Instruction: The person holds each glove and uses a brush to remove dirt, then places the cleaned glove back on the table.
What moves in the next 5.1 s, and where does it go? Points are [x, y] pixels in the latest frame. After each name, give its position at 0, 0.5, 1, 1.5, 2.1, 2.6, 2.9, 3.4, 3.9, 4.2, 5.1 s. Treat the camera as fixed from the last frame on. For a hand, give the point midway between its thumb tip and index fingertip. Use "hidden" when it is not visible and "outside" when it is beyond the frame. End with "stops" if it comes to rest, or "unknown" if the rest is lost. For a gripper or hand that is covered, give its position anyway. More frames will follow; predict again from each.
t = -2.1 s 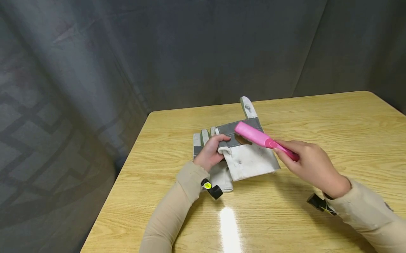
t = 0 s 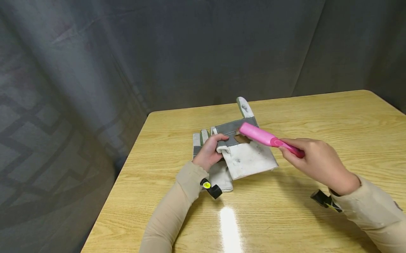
pink brush: [271, 140] [272, 135] [268, 139] [272, 137] [270, 138] [271, 139] [276, 132] [274, 135] [271, 140] [276, 134] [271, 140]

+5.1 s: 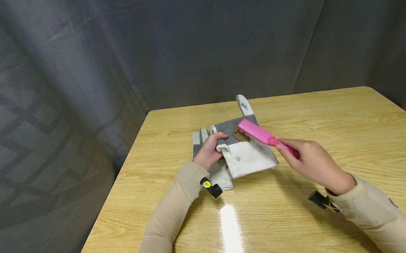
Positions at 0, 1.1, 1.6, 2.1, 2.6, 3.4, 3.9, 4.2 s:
pink brush: [268, 138] [269, 139] [272, 139] [273, 134] [269, 138] [271, 135] [269, 137] [273, 132]

